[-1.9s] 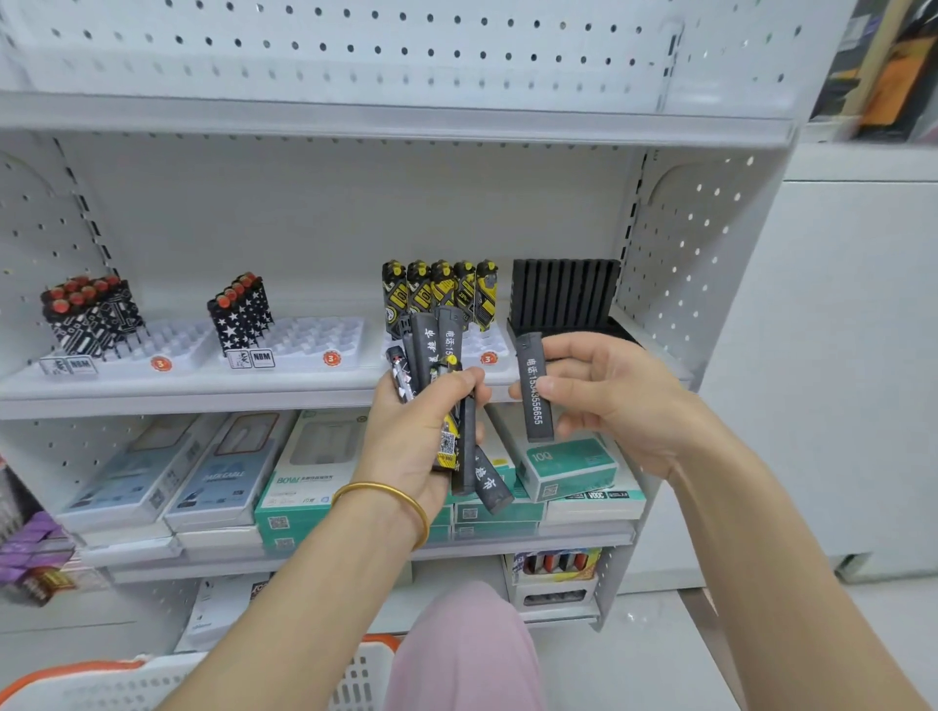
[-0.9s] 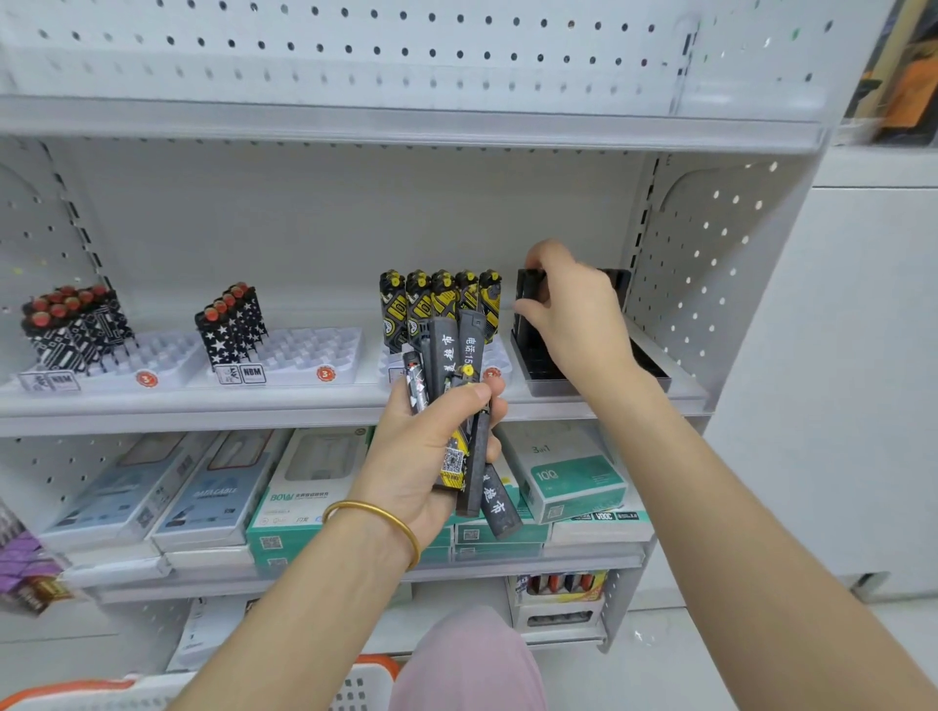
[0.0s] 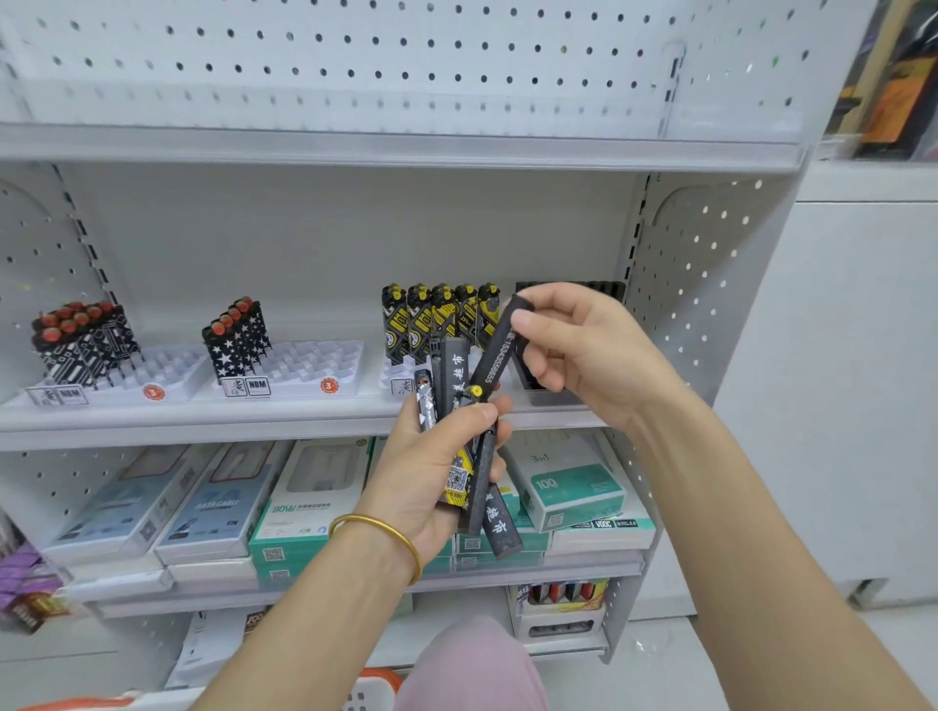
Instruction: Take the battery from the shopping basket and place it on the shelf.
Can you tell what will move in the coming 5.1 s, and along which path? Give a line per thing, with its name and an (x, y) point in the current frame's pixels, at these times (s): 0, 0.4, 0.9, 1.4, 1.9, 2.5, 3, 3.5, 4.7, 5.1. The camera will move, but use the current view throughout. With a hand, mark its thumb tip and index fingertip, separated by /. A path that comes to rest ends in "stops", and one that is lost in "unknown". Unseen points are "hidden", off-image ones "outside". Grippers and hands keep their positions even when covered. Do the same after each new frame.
slim black lighter: (500, 346) (541, 319) stops
slim black lighter: (456, 369) (469, 365) (467, 370) (477, 370) (496, 370) (502, 372) (562, 308) (557, 317) hidden (559, 313)
slim black lighter: (438, 378) (451, 374) (451, 377) (458, 377) (463, 372) (430, 347) (442, 336) (459, 347) (490, 353) (574, 314)
slim black lighter: (481, 476) (491, 474) (484, 479) (489, 482) (493, 484) (465, 451) (477, 436) (486, 451) (497, 469) (501, 466)
slim black lighter: (498, 520) (510, 518) (503, 522) (507, 528) (510, 526) (489, 492) (503, 477) (509, 493) (514, 514) (518, 511)
yellow and black lighter: (462, 462) (473, 459) (468, 463) (471, 467) (476, 466) (443, 434) (454, 422) (465, 437) (478, 451) (479, 451)
black lighter with white dots: (425, 400) (438, 394) (435, 398) (442, 397) (445, 397) (412, 376) (423, 363) (438, 376) (464, 378) (467, 382)
left hand: (502, 411)/(486, 381) (512, 409)/(496, 385) (516, 415)/(490, 391) (523, 423)/(502, 390) (525, 418)/(507, 387) (479, 379)/(479, 357) (488, 363)/(490, 338) (498, 382)/(503, 355) (529, 407)/(533, 377) (521, 401)/(534, 379)
right hand: (511, 322)/(506, 314) (535, 303)/(533, 286) (534, 306)/(540, 285) (566, 298)/(546, 259) (492, 322)/(492, 317) (517, 387)/(514, 365) (558, 314)/(563, 295) (561, 323)/(550, 271) (494, 335)/(480, 325) (582, 281)/(589, 268)

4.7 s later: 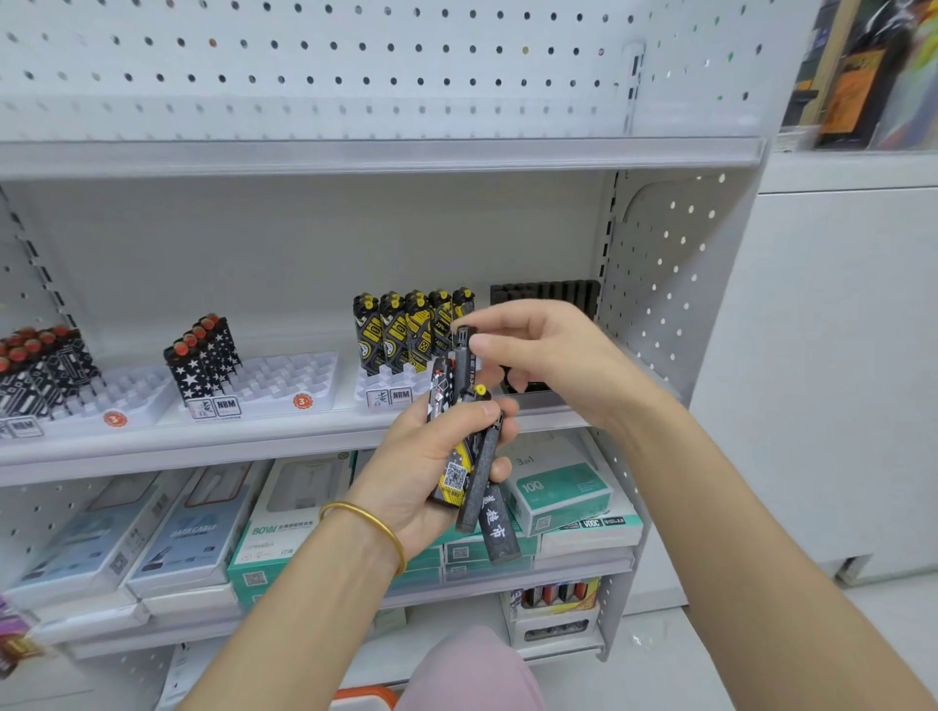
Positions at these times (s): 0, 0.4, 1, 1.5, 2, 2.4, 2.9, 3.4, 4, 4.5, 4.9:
slim black lighter: (463, 361) (548, 316) stops
slim black lighter: (478, 478) (483, 474) (478, 469) (480, 455) (481, 407) (565, 319) (555, 320) stops
slim black lighter: (497, 523) (502, 520) (502, 511) (476, 471) (485, 460) (506, 440) (510, 435) (512, 430) (555, 379) (580, 344) (578, 312)
yellow and black lighter: (457, 460) (459, 460) (457, 458) (443, 442) (444, 434) (465, 417) (467, 414) (465, 409) (445, 388) (465, 408) (476, 419)
black lighter with white dots: (440, 387) (443, 390) (436, 386) (399, 379) (391, 373) (423, 352) (424, 353) (422, 350) (397, 332) (423, 344) (438, 354)
left hand: (506, 413)/(510, 382) (499, 407)/(511, 383) (492, 399)/(502, 383) (454, 365)/(453, 358) (451, 355)/(441, 352) (479, 346)/(472, 340) (483, 351)/(473, 342) (479, 346)/(472, 337) (457, 313)/(445, 313) (476, 330)/(474, 336) (493, 342)/(488, 345)
right hand: (469, 341)/(453, 331) (555, 281)/(561, 268) (561, 308)/(537, 276) (441, 441)/(458, 370) (471, 419)/(481, 384) (557, 319)/(556, 294) (556, 320)/(553, 274) (593, 325)/(566, 253) (549, 382)/(528, 313) (567, 323)/(590, 292) (579, 299)/(576, 272)

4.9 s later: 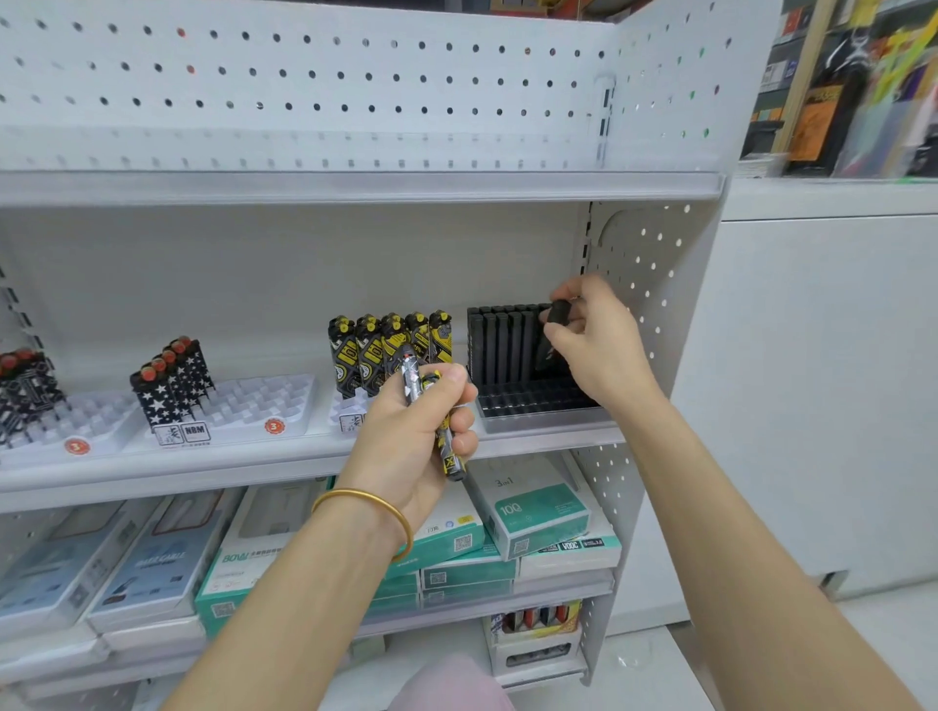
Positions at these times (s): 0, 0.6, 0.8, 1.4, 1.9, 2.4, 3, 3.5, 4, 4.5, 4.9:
yellow and black lighter: (448, 446) (472, 436) (473, 431) (441, 401) (452, 338) (418, 351) (421, 354) hidden hidden hidden hidden
black lighter with white dots: (410, 380) (442, 384) (442, 388) (384, 393) (323, 400) (302, 390) (315, 416) (283, 431) (141, 338) (77, 352) (78, 378)
left hand: (466, 367)/(460, 371) (489, 414)/(497, 376) (492, 410)/(491, 369) (439, 409)/(436, 364) (372, 398)/(371, 397) (311, 375)/(340, 400) (296, 375)/(366, 395) (259, 378)/(331, 392) (78, 433)/(123, 437) (24, 508)/(43, 449) (29, 537)/(52, 460)
right hand: (555, 322)/(550, 296) (554, 329)/(533, 301) (561, 327)/(540, 276) (453, 359)/(425, 348) (467, 305)/(439, 291) (430, 312)/(402, 307) (429, 314)/(401, 305) (278, 381)/(274, 383) (123, 337)/(102, 314) (84, 322)/(61, 309) (82, 346)/(70, 332)

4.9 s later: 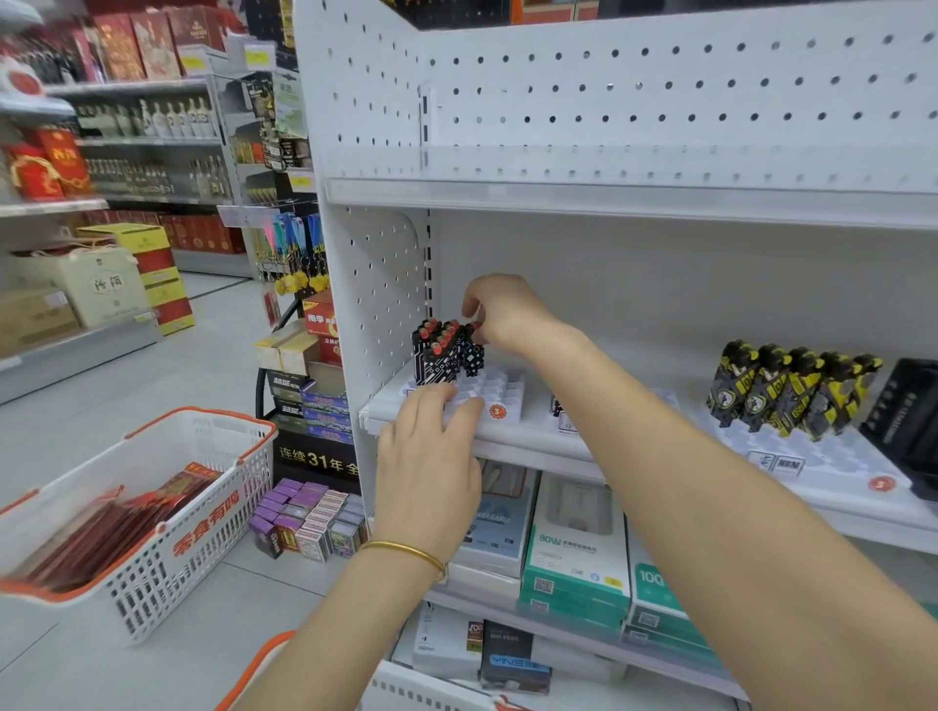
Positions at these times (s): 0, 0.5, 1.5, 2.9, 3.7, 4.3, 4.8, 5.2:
slim black lighter: hidden hidden hidden hidden outside outside (511, 682) (674, 680)
yellow and black lighter: hidden hidden hidden hidden outside outside outside (591, 669)
left hand: (453, 474)/(474, 416) (443, 621)/(476, 568) outside outside outside outside outside outside
right hand: (484, 325)/(470, 310) (499, 565)/(479, 551) outside outside outside outside (544, 656)/(531, 654) (688, 668)/(694, 652)

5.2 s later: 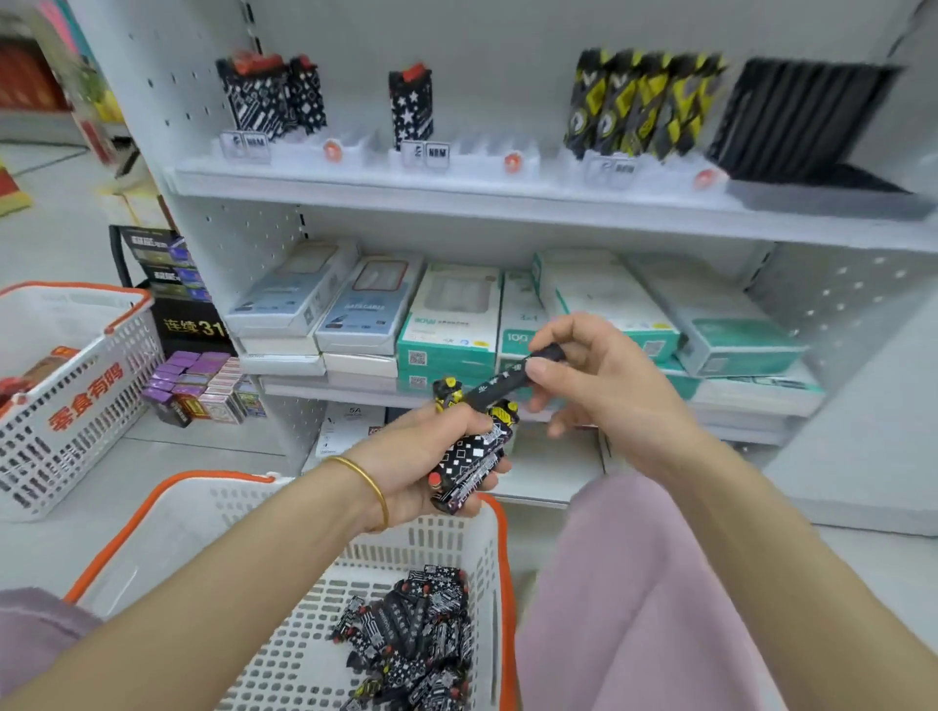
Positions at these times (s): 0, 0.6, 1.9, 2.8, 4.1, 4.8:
slim black lighter: (513, 377) (926, 73) hidden hidden hidden hidden
yellow and black lighter: (500, 419) (797, 175) (765, 153) (631, 86) hidden hidden
black lighter with white diamonds: (462, 459) (738, 234) (712, 227) (576, 219) (532, 130) (428, 158)
black lighter with white lines: (472, 478) (763, 257) (740, 238) (601, 186) (495, 202) (380, 189)
yellow and black lighter: (448, 394) (717, 158) (682, 145) (527, 146) (436, 137) (325, 125)
left hand: (490, 422)/(498, 433) (789, 182)/(802, 211) (768, 158)/(775, 180) (603, 141)/(609, 140) (491, 110)/(508, 134) (394, 113)/(390, 117)
right hand: (526, 366)/(530, 351) outside (761, 105)/(750, 139) (664, 23)/(642, 22) (556, 88)/(538, 82) (433, 165)/(387, 85)

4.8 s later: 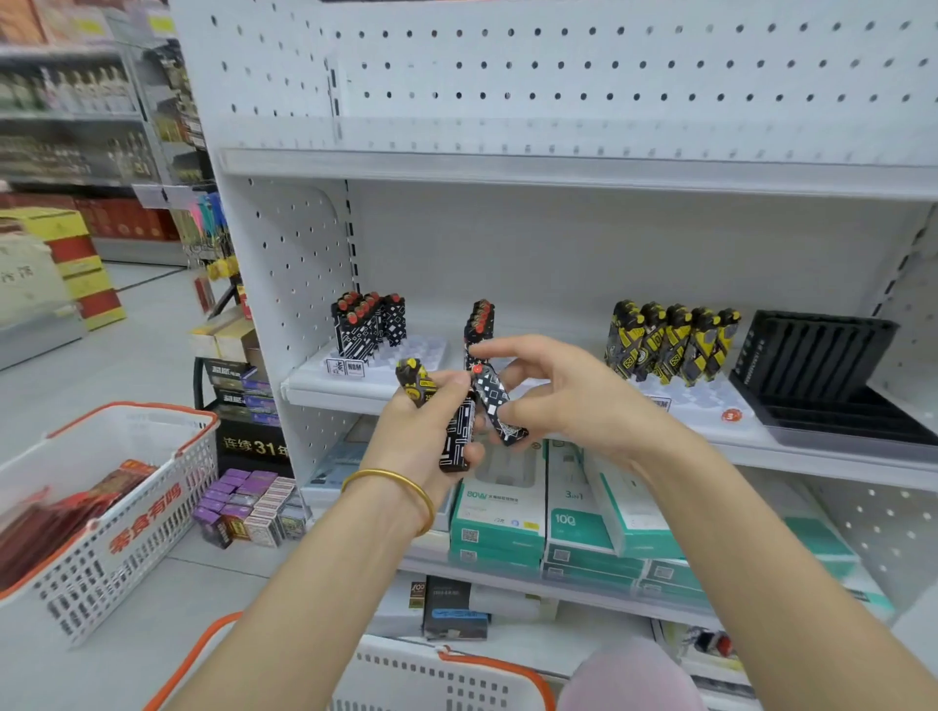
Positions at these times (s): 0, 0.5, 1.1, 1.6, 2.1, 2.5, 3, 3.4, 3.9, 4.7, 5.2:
black lighter with white diamonds: (495, 403) (425, 332) (392, 324) (388, 323) (392, 322) (384, 325) hidden hidden hidden hidden hidden
black lighter with white lines: (457, 432) (401, 432) (380, 427) (387, 423) (385, 419) (378, 404) (374, 375) (392, 315) (385, 325) stops
yellow and black lighter: (418, 384) (358, 387) (332, 391) (340, 384) (335, 381) (319, 382) (323, 374) (338, 399) (354, 403) (502, 383) (723, 330)
left hand: (471, 372)/(469, 379) (409, 419)/(416, 394) (389, 413)/(402, 390) (396, 411)/(406, 388) (394, 411)/(405, 383) (386, 403)/(382, 372) (364, 360)/(385, 364) (372, 413)/(375, 407) (384, 422)/(371, 405) (516, 416)/(529, 396) (667, 418)/(653, 391)
right hand: (501, 412)/(467, 355) (430, 328)/(407, 294) (405, 293)/(386, 287) (382, 304)/(391, 297) (403, 296)/(382, 284) (388, 282)/(376, 287) (358, 336)/(364, 339) (408, 293)/(391, 282) (388, 307)/(373, 297) (518, 370)/(508, 348) (721, 321)/(718, 280)

